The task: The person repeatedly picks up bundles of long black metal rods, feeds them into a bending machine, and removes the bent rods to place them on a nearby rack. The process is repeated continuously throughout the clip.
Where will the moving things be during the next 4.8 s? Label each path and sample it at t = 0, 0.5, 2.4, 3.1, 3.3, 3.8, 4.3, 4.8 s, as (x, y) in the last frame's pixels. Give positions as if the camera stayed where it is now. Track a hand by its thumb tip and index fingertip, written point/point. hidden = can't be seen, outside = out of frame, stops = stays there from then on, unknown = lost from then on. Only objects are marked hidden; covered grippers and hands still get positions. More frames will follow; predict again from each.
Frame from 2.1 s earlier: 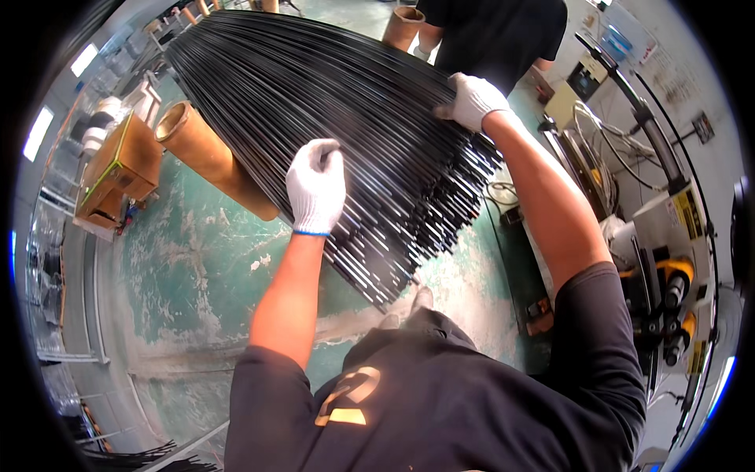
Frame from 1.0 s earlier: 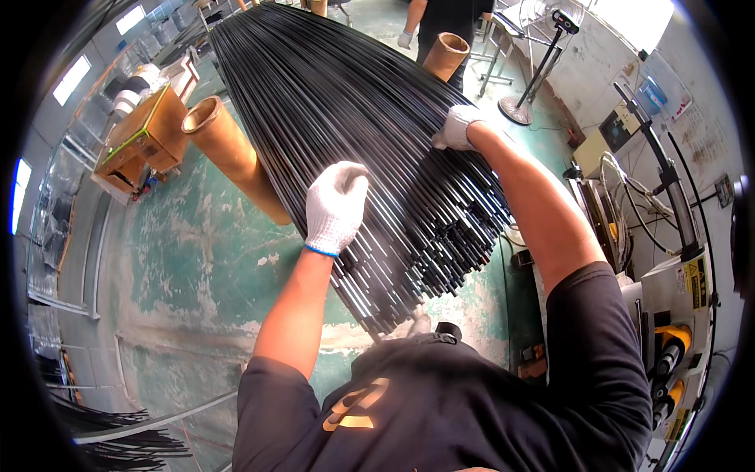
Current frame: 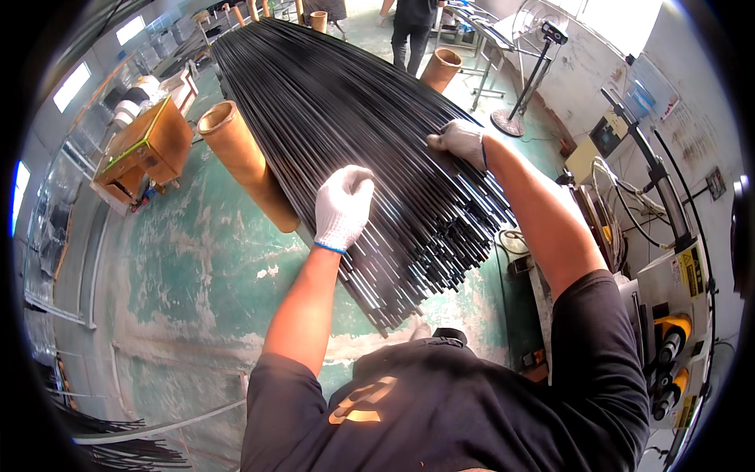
bundle of black metal rods: hidden hidden (619, 371) (643, 347) (641, 354) (646, 363) (637, 374) (639, 370)
left hand: (369, 181)/(370, 176) (369, 181)/(370, 177) (588, 173)/(584, 175) (623, 199)/(623, 204) (620, 206)/(621, 216) (628, 219)/(627, 226) (624, 230)/(625, 235) (626, 245)/(627, 252)
right hand: (430, 142)/(438, 152) (440, 163)/(456, 152) outside (637, 417)/(633, 418) (634, 408)/(635, 413) (649, 398)/(645, 397) (644, 394)/(639, 391) (646, 389)/(644, 385)

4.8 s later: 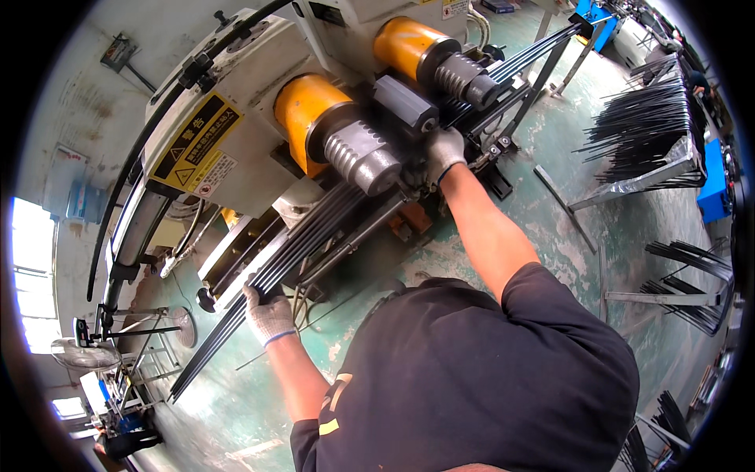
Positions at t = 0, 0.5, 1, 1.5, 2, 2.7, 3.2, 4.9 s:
bundle of black metal rods: (403, 163) (402, 164) (410, 157) (359, 195) (323, 229) (318, 242) (401, 183) (413, 130)
left hand: (239, 289)/(245, 278) (219, 301)/(223, 289) (243, 274)/(249, 263) (238, 299)/(248, 279) (180, 383)/(182, 371) (173, 381)/(171, 373) (174, 395)/(177, 380) (221, 312)/(210, 310)
right hand: (429, 117)/(421, 119) (436, 107)/(421, 122) (444, 126)/(435, 133) (467, 163)/(470, 150) (464, 256)/(460, 265) (419, 278)/(424, 279) (407, 269)/(415, 275) (452, 137)/(449, 139)

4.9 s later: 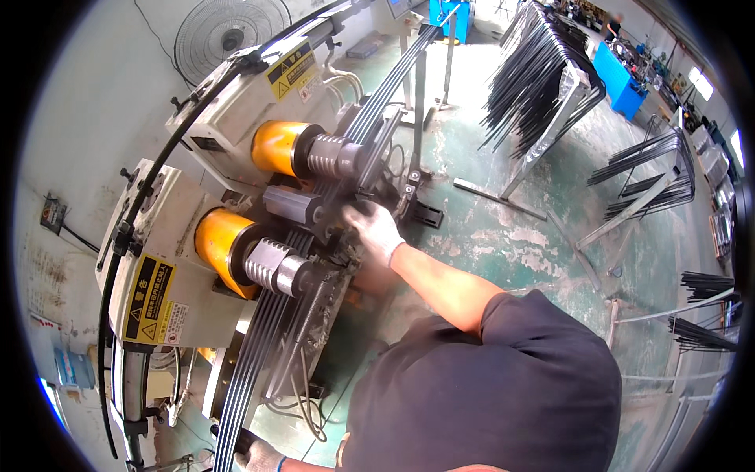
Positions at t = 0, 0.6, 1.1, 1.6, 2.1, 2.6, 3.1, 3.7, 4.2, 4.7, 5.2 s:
bundle of black metal rods: (316, 218) (305, 221) (326, 210) (319, 211) (310, 217) (315, 212) (315, 210) (328, 216) (324, 220) (346, 233) (590, 212)
left hand: (237, 440)/(227, 441) (156, 393)/(150, 390) (66, 260)/(61, 265) (97, 172)/(81, 170) (91, 187)/(87, 192) (92, 186)/(79, 185) (80, 209)/(85, 207) (78, 224)/(82, 228) (69, 239)/(82, 224) (57, 276)/(60, 246) (462, 317)/(453, 296)
right hand: (347, 210)/(347, 212) (315, 191)/(322, 191) (309, 193)/(309, 184) (309, 195)/(308, 187) (304, 201)/(307, 193) (305, 201)/(305, 189) (309, 199)/(309, 197) (315, 211)/(315, 204) (314, 208)/(314, 204) (323, 203)/(320, 204) (569, 195)/(565, 207)

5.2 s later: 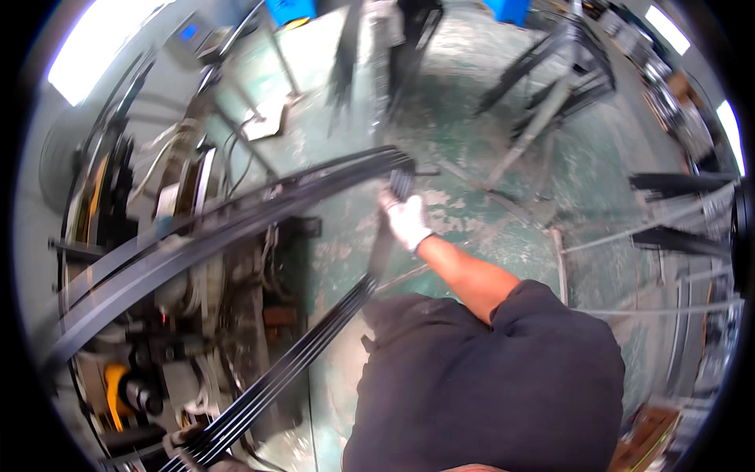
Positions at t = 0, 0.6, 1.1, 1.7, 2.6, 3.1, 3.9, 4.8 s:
bundle of black metal rods: (387, 230) (603, 99) (593, 59) hidden hidden hidden hidden hidden
left hand: (182, 449)/(181, 432) (480, 204)/(481, 198) (489, 196)/(480, 197) (473, 355)/(463, 359) (508, 454)/(505, 454) outside outside unknown
right hand: (381, 193)/(387, 205) (599, 77)/(602, 77) (591, 47)/(593, 50) (476, 217)/(474, 212) outside outside outside (253, 183)/(252, 172)

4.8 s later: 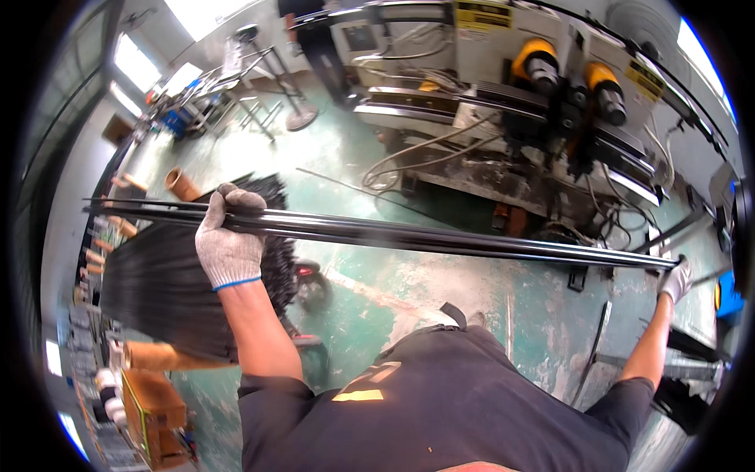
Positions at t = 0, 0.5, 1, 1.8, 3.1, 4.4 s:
bundle of black metal rods: (436, 241) (496, 176) (525, 144) (549, 136) (524, 153) (467, 65)
left hand: (216, 196)/(229, 191) (400, 96)/(410, 94) (388, 86)/(397, 87) (392, 82)/(399, 80) (400, 76)/(410, 77) (275, 99)/(287, 101)
right hand: (669, 253)/(674, 253) (621, 188)/(615, 184) (593, 131)/(589, 129) (565, 119)/(578, 120) (547, 188)/(544, 191) (484, 194)/(481, 203)

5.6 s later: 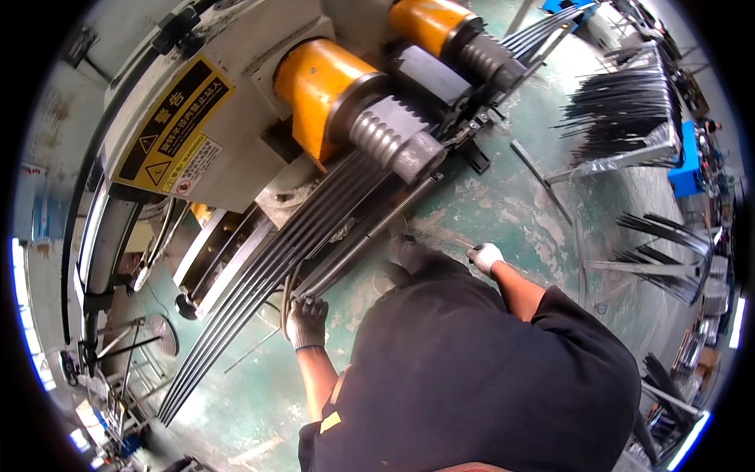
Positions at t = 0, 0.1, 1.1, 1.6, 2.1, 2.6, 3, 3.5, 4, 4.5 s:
bundle of black metal rods: (413, 127) (413, 127) (415, 110) (412, 111) (399, 116) (403, 112) (396, 112) (406, 113) (404, 126) (408, 132)
left hand: (293, 300)/(303, 289) (286, 305)/(298, 297) (130, 389)/(124, 344) unknown
right hand: (468, 251)/(472, 256) (474, 253)/(478, 256) (456, 85)/(448, 89) (448, 75)/(441, 72) (444, 79)/(441, 72) (446, 84)/(443, 71) (436, 99)/(425, 79) (446, 78)/(441, 74) (435, 93)/(429, 92) (427, 101)/(422, 95)

